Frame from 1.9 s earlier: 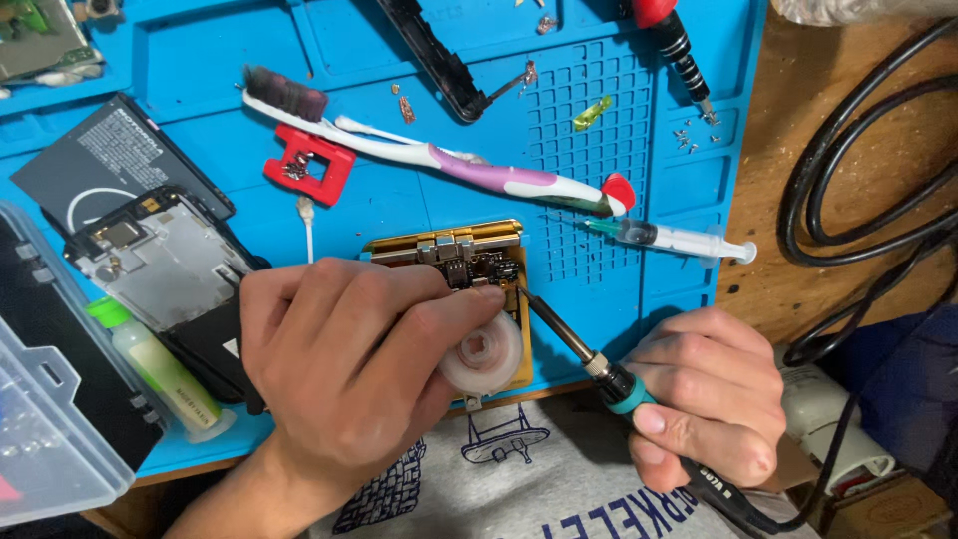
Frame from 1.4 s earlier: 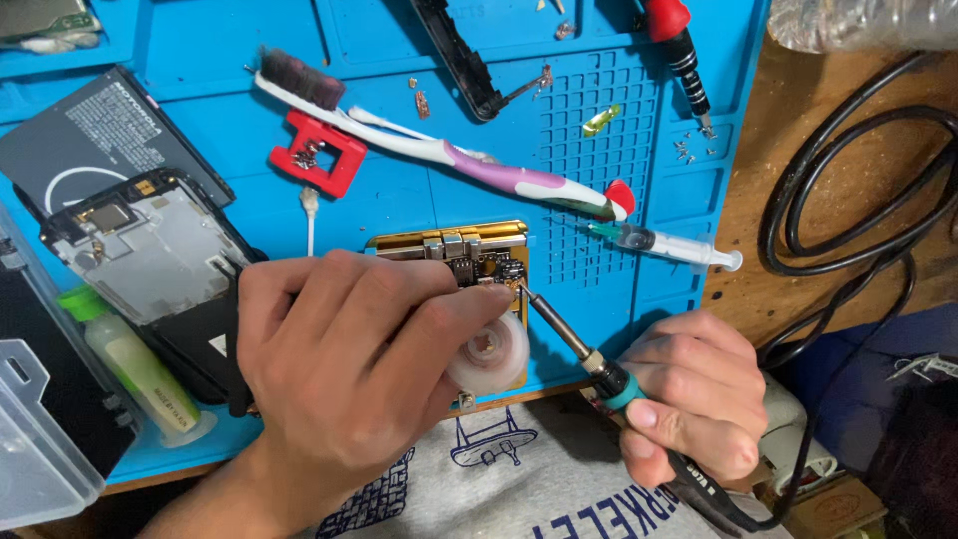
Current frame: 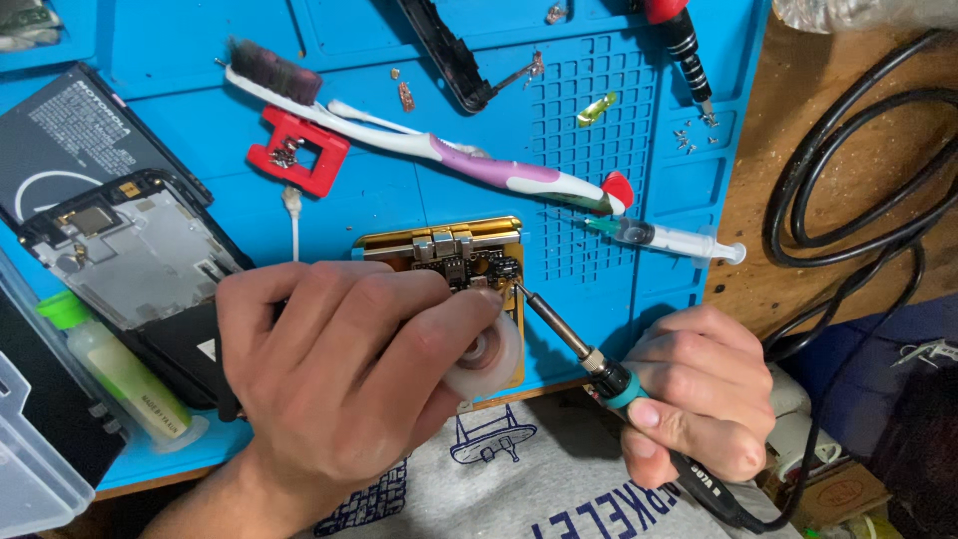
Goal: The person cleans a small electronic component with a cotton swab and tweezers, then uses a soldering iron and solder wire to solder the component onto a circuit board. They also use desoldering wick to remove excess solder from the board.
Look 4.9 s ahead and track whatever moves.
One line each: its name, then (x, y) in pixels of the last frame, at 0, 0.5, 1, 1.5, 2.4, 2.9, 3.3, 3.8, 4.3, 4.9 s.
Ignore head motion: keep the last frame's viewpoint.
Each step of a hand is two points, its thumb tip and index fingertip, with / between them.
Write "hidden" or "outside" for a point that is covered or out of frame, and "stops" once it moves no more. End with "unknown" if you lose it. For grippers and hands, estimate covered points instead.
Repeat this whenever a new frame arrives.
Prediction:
right hand: (656, 448)/(661, 413) (657, 451)/(665, 415) (653, 453)/(659, 415) (654, 445)/(665, 415) (640, 435)/(677, 406) (631, 423)/(664, 401) stops

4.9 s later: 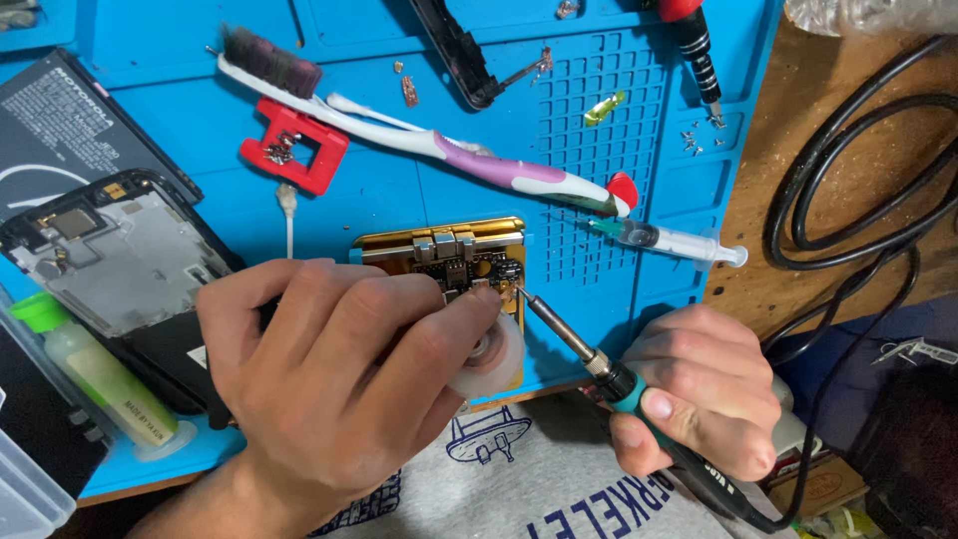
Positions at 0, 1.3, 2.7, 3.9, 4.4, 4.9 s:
black and teal soldering iron: (623, 389) (623, 387) (689, 402) (646, 438) (621, 430) (633, 438)
clear spool of copper desoldering wick: (482, 352) (481, 350) (404, 410) (428, 397) (421, 400) (429, 392)
left hand: (501, 303)/(488, 301) (504, 297)/(486, 299) (442, 355)/(415, 338) (447, 383)/(442, 334) (428, 382)/(436, 338) (430, 355)/(438, 332)
right hand: (632, 424)/(674, 411) (629, 422)/(671, 407) (711, 447)/(749, 421) (647, 488)/(684, 466) (619, 466)/(653, 459) (626, 460)/(662, 473)

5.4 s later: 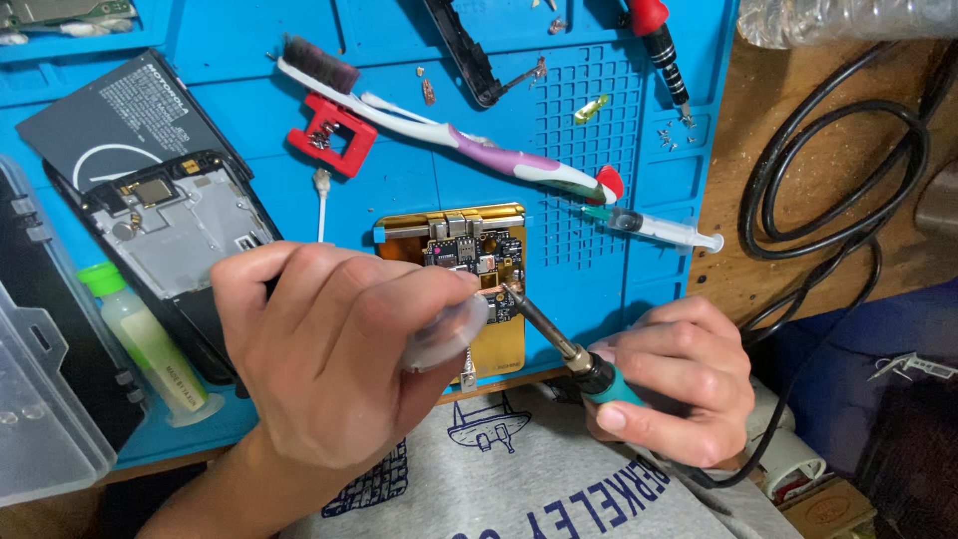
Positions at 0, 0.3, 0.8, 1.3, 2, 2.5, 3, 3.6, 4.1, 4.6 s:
black and teal soldering iron: (602, 382) (603, 379) (621, 387) (626, 395) (614, 390) (620, 396) (627, 397) (610, 390) (657, 375) (845, 522)
clear spool of copper desoldering wick: (445, 332) (431, 327) (431, 329) (446, 348) (451, 348) (460, 352) (463, 351) (444, 356) (398, 457) (413, 492)
left hand: (438, 297)/(452, 290) (465, 330)/(441, 281) (461, 306)/(442, 280) (469, 316)/(457, 293) (468, 310)/(460, 295) (471, 306)/(468, 300) (482, 312)/(467, 303) (469, 323)/(459, 304) (445, 411)/(431, 387) (463, 465)/(435, 433)
right hand: (602, 410)/(615, 410) (606, 396)/(610, 410) (612, 422)/(637, 415) (620, 436)/(656, 420) (620, 429)/(647, 409) (624, 432)/(654, 416) (629, 437)/(663, 420) (623, 434)/(641, 409) (669, 425)/(701, 400) outside/(895, 535)

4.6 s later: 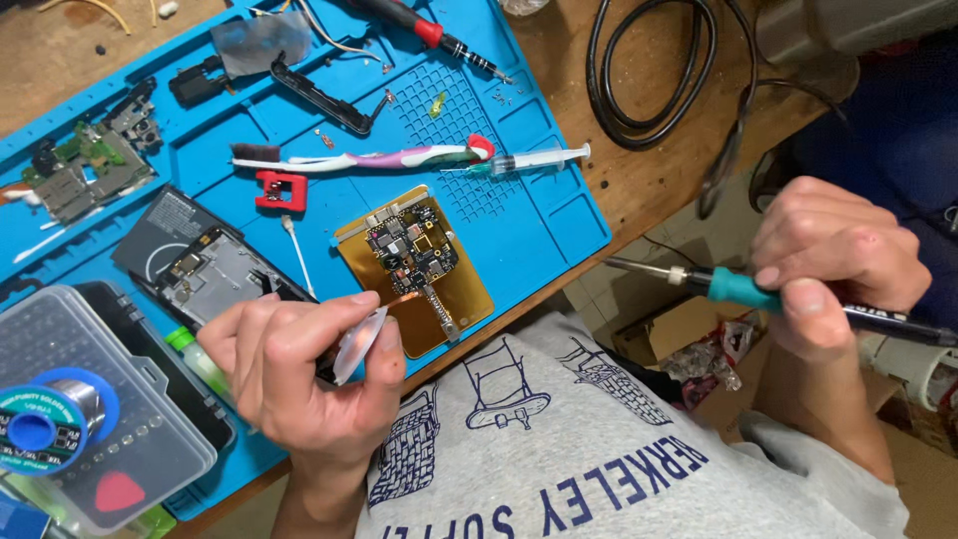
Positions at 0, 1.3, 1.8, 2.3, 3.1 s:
clear spool of copper desoldering wick: (358, 344) (306, 370) (261, 396) (265, 398) (314, 353)
left hand: (381, 316)/(362, 309) (340, 354)/(307, 335) (296, 386)/(258, 363) (303, 383)/(254, 363) (322, 331)/(320, 319)
right hand: (788, 280)/(775, 279) (615, 184)/(573, 178) (628, 188)/(595, 186) (623, 237)/(616, 217) (492, 159)/(506, 156)

